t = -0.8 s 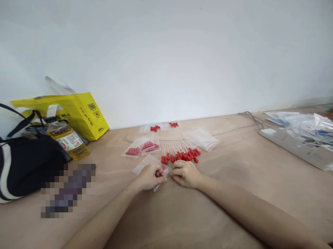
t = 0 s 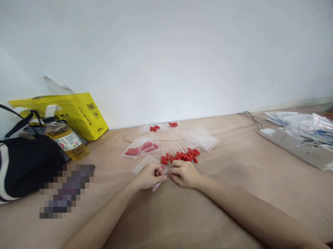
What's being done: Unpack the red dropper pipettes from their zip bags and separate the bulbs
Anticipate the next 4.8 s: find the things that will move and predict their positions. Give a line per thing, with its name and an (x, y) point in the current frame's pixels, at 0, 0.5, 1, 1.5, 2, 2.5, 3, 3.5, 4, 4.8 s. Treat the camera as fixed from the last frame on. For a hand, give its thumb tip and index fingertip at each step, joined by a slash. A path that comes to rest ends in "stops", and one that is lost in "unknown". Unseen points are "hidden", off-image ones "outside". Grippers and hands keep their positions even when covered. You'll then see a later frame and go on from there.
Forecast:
clear zip bag: (150, 167) (150, 167) (150, 168) (149, 168) (152, 172) (153, 175) (153, 174) (156, 176) stops
bunch of red-bulb pipettes: hidden hidden hidden hidden hidden hidden hidden hidden (163, 177) (172, 168)
left hand: (167, 178)/(162, 180) (164, 177)/(162, 179) (162, 176)/(166, 180) (158, 174)/(163, 167) (149, 178)/(153, 168) (151, 182)/(156, 172) (151, 182)/(158, 172) (152, 182)/(158, 173) (152, 182)/(157, 174) (152, 181)/(156, 175)
right hand: (172, 175)/(168, 176) (171, 173)/(170, 175) (165, 177)/(169, 179) (165, 181)/(168, 183) (165, 177)/(164, 177) (167, 179)/(161, 166) (163, 181)/(161, 169) (164, 183)/(166, 173) (163, 184)/(164, 174) (176, 168)/(176, 164)

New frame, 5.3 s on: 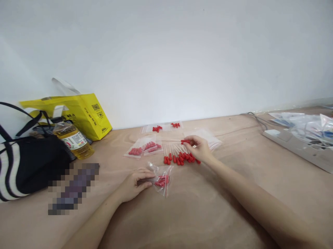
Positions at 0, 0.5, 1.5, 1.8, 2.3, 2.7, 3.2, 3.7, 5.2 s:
clear zip bag: (160, 178) (159, 178) (162, 178) (163, 178) (162, 178) (162, 179) (163, 178) (162, 181) (206, 138)
bunch of red-bulb pipettes: (183, 142) (169, 154) (168, 154) hidden hidden hidden hidden hidden hidden
bunch of red-bulb pipettes: (159, 182) (159, 182) (167, 182) (172, 179) (176, 178) (190, 157) (177, 151) (173, 154) (174, 154)
left hand: (152, 183)/(156, 176) (151, 183)/(157, 177) (158, 183)/(162, 178) (157, 183)/(162, 178) (157, 183)/(162, 178) (155, 182)/(160, 177) (155, 183)/(159, 178) (155, 185)/(159, 178) (148, 166)/(148, 161)
right hand: (185, 144)/(184, 142) (171, 162)/(166, 159) (169, 188)/(168, 183) (175, 187)/(173, 181) (179, 185)/(173, 179) (192, 160)/(189, 156) (177, 152)/(173, 151) (170, 158)/(172, 158) (218, 138)/(216, 135)

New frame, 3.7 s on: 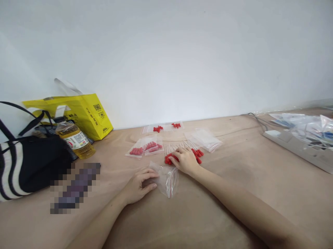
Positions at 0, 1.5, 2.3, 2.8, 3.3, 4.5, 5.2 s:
clear zip bag: (164, 180) (207, 138) (217, 136) (217, 136) (221, 136) stops
clear zip bag: (137, 148) (137, 148) (137, 148) (135, 148) (134, 153) (155, 174) (153, 176)
left hand: (156, 185)/(160, 178) (149, 166)/(149, 161) (152, 150)/(152, 149) (136, 155)/(138, 154) (136, 159)/(135, 156) (170, 177)/(167, 184) (170, 180)/(171, 182)
right hand: (171, 157)/(173, 158) (219, 138)/(217, 136) (196, 154)/(193, 153) (195, 154)/(193, 155) (214, 141)/(213, 142) (175, 178)/(177, 177) (177, 173)/(173, 173)

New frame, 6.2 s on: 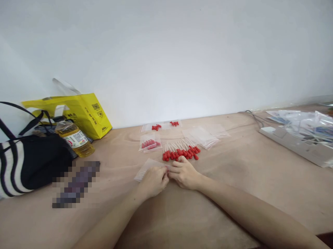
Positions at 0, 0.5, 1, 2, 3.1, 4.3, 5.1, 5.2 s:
clear zip bag: (150, 171) (157, 173) (158, 175) (158, 174) (159, 173) (162, 173) stops
bunch of red-bulb pipettes: hidden (160, 170) (160, 170) (161, 173) (165, 173) (201, 142) (196, 147) (196, 147)
left hand: (165, 175)/(165, 179) (156, 176)/(160, 166) (157, 179)/(159, 167) (158, 179)/(161, 170) stops
right hand: (171, 174)/(172, 178) (171, 176)/(173, 178) (170, 180)/(169, 176) (171, 175)/(163, 174) (167, 177)/(165, 173) (203, 146)/(201, 143) (193, 149)/(194, 148) (195, 147)/(195, 148)

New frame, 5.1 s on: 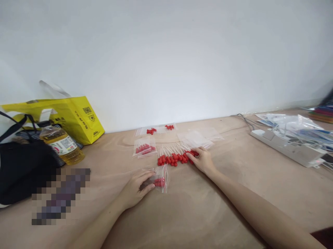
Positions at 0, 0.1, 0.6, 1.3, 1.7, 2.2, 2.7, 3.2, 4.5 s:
clear zip bag: (157, 179) (157, 179) (156, 179) (156, 179) (156, 180) (156, 179) (155, 181) (154, 179) (146, 180)
bunch of red-bulb pipettes: (157, 183) (157, 183) (157, 183) (157, 183) (157, 183) (157, 183) (157, 183) (159, 182) (173, 146)
left hand: (153, 185)/(156, 176) (153, 185)/(156, 176) (153, 185)/(156, 176) (153, 185)/(156, 176) (153, 186)/(156, 176) (153, 185)/(156, 176) (153, 186)/(156, 176) (153, 185)/(156, 175) (136, 189)/(141, 177)
right hand: (188, 153)/(189, 152) (190, 152)/(190, 153) (193, 155)/(190, 156) (195, 151)/(194, 153) (195, 157)/(192, 152) (200, 155)/(192, 154) (163, 184)/(160, 184) (164, 188)/(160, 185) (173, 148)/(173, 145)

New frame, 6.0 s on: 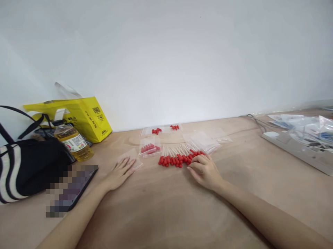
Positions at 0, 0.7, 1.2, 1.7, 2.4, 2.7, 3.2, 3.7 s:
clear zip bag: (148, 146) (149, 145) (135, 136) (155, 176) (156, 178) stops
left hand: (133, 170)/(135, 161) (144, 148)/(146, 148) (129, 135)/(129, 137) (159, 177)/(152, 187) (167, 185)/(167, 192) (168, 186)/(167, 193) (168, 187)/(167, 193) (167, 184)/(166, 190)
right hand: (190, 169)/(189, 170) (186, 173)/(188, 175) (186, 174)/(187, 176) (186, 177)/(185, 177) (174, 181)/(170, 182) (174, 182)/(175, 185) (173, 181)/(176, 185) (176, 177)/(176, 176)

